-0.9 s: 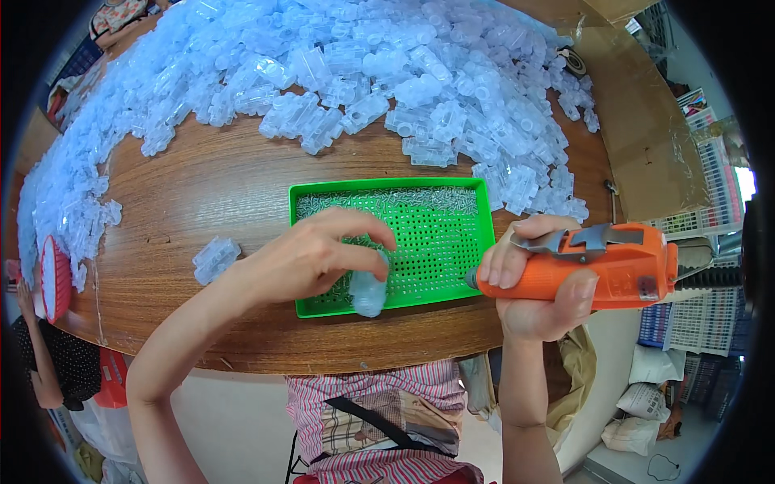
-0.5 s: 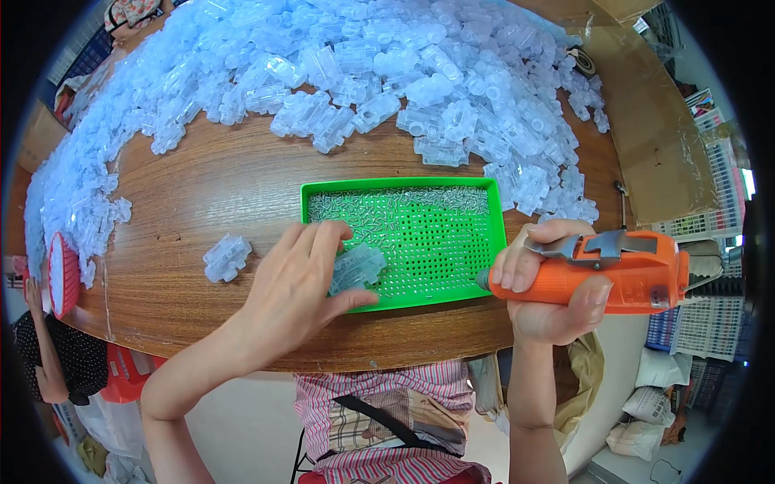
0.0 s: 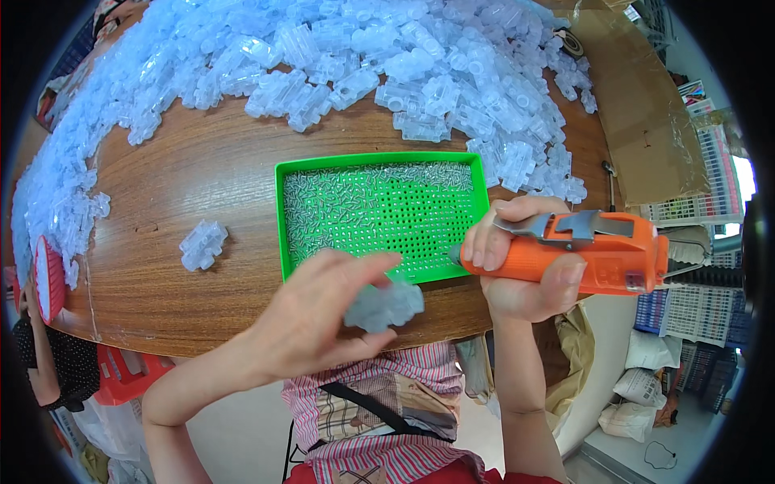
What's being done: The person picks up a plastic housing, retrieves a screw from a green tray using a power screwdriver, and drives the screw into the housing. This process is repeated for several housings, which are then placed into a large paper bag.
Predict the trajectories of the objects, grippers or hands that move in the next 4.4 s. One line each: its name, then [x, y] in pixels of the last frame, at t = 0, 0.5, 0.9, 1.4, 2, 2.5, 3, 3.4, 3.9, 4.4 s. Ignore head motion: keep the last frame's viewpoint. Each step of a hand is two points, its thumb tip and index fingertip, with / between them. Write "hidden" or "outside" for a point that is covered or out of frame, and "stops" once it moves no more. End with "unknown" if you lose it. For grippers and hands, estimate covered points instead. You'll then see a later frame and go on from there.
orange power screwdriver: [563, 252] [547, 254] [544, 255] [527, 371] [486, 383] [584, 327] [598, 284] [594, 279] [589, 272] [576, 255]
translucent plastic housing: [385, 305] [403, 295] [403, 297] [403, 295] [407, 296] [374, 294] [208, 256] stops
translucent plastic housing: [274, 93] [274, 93] [274, 93] [274, 93] [274, 93] [274, 93] [274, 93] [254, 98] [335, 279] [355, 338]
left hand: [380, 333]/[397, 258] [401, 326]/[394, 252] [400, 326]/[390, 256] [403, 319]/[394, 256] [407, 321]/[398, 265] [381, 317]/[365, 263] [242, 168]/[231, 135] [253, 118]/[240, 85] [316, 315]/[296, 236] [351, 363]/[321, 289]
right hand: [591, 272]/[504, 205] [577, 270]/[496, 212] [577, 271]/[494, 215] outside/[520, 365] [494, 475]/[452, 365] [676, 384]/[603, 282] [646, 315]/[570, 227] unknown

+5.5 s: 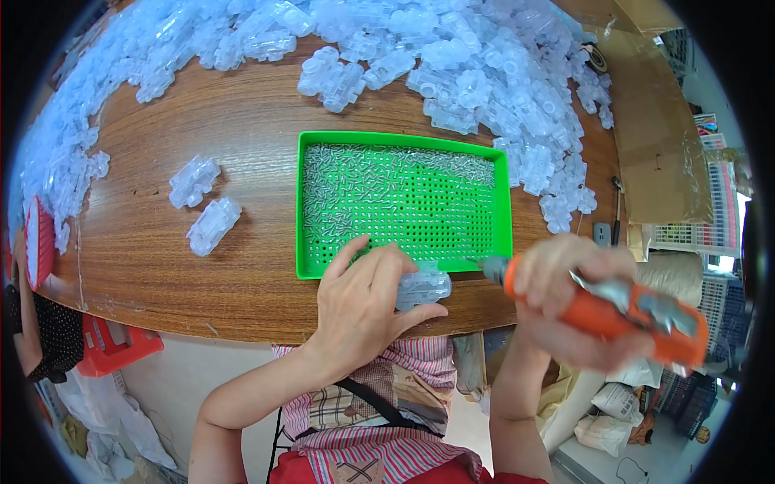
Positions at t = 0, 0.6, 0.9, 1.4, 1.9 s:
orange power screwdriver: [602, 307] [542, 364] [520, 381] [630, 334] [620, 308]
translucent plastic housing: [420, 287] [425, 286] [431, 284] [363, 249] [251, 210]
left hand: [437, 312]/[406, 271] [429, 300]/[407, 274] [428, 299]/[407, 272] [375, 263]/[326, 229] [308, 87]/[282, 65]
right hand: [632, 369]/[595, 262] [554, 463]/[515, 336] [506, 483]/[480, 359] [687, 387]/[643, 294] [653, 360]/[598, 254]

